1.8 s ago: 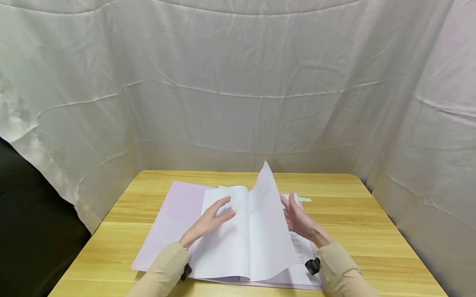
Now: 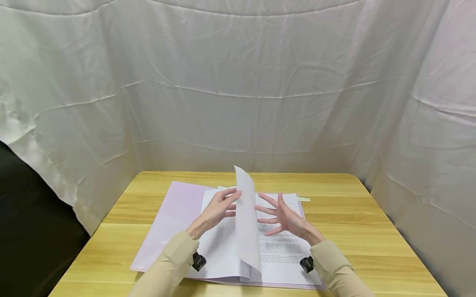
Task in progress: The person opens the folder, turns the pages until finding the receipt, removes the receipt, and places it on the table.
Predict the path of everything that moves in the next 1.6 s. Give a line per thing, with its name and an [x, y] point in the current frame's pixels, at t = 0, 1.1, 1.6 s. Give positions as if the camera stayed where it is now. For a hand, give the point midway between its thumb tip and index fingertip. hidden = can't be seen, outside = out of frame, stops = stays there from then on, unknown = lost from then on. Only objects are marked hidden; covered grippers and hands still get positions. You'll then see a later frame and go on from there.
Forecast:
white page with short printed paragraph: [248, 223] [229, 225] [221, 227]
left hand: [242, 192] [222, 199] [210, 203]
right hand: [270, 194] [277, 216] [279, 219]

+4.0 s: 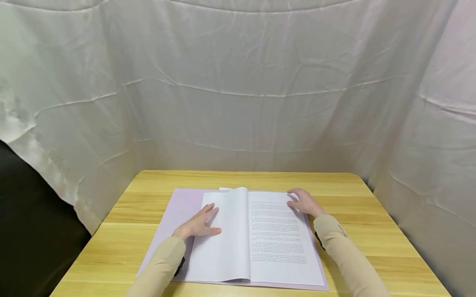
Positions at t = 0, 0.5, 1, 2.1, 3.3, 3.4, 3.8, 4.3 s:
right hand: [289, 197] [292, 193] [294, 194] [294, 188] [289, 197] [290, 196] [291, 197] [293, 193]

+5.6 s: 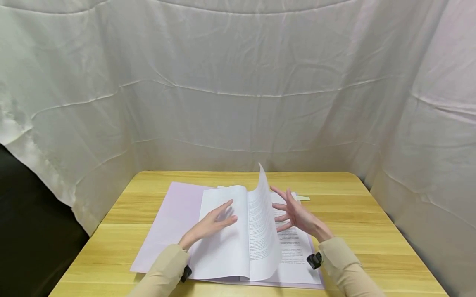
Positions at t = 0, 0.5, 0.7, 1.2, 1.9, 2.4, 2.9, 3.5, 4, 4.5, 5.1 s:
white page of dense printed text: [263, 227] [257, 226] [256, 226] [250, 224] [244, 222] [238, 222] [232, 226] [224, 228] [219, 231] stops
left hand: [236, 208] [242, 206] [244, 205] [243, 202] [237, 204] [233, 204] [225, 206] [212, 209] [206, 214] stops
right hand: [280, 189] [276, 189] [275, 189] [274, 190] [272, 196] [276, 209] [280, 215] [281, 219] [282, 220] [282, 220] [284, 214]

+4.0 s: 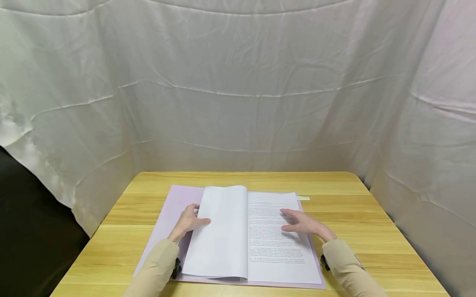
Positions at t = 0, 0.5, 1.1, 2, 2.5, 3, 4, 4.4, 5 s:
left hand: [206, 214] [205, 215] [205, 214] [212, 219] [215, 222] [215, 226] unknown
right hand: [282, 220] [282, 220] [284, 214] [287, 203] [288, 199] [289, 195] [292, 190] [289, 193] [288, 203]

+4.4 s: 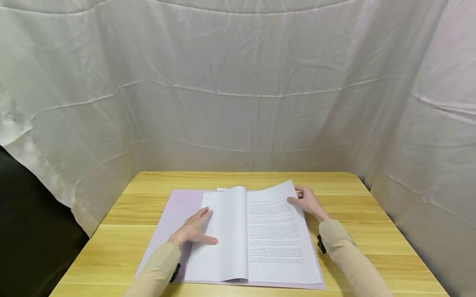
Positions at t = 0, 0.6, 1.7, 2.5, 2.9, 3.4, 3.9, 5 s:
white page of dense printed text: [278, 233] [278, 233] [278, 231] [272, 229] [269, 228] [266, 228] [260, 227] [253, 225]
right hand: [290, 193] [288, 203] [287, 210] [286, 199] [284, 195] [277, 197] [270, 199] [264, 204]

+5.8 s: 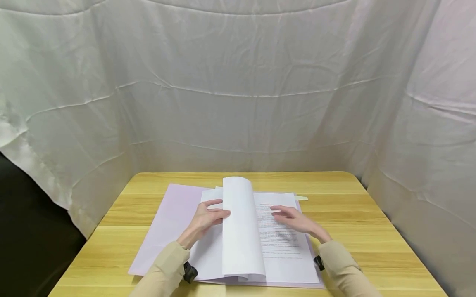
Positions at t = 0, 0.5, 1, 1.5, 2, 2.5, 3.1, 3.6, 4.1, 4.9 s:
white page of dense printed text: [241, 227] [232, 229] [225, 231] [221, 232] stops
left hand: [228, 207] [219, 209] [209, 211] [205, 213] [203, 214] [207, 218] [212, 219] [214, 224] stops
right hand: [274, 213] [278, 218] [279, 220] [280, 221] [280, 221] [280, 217] [281, 207] [284, 202] [285, 198] [289, 193]

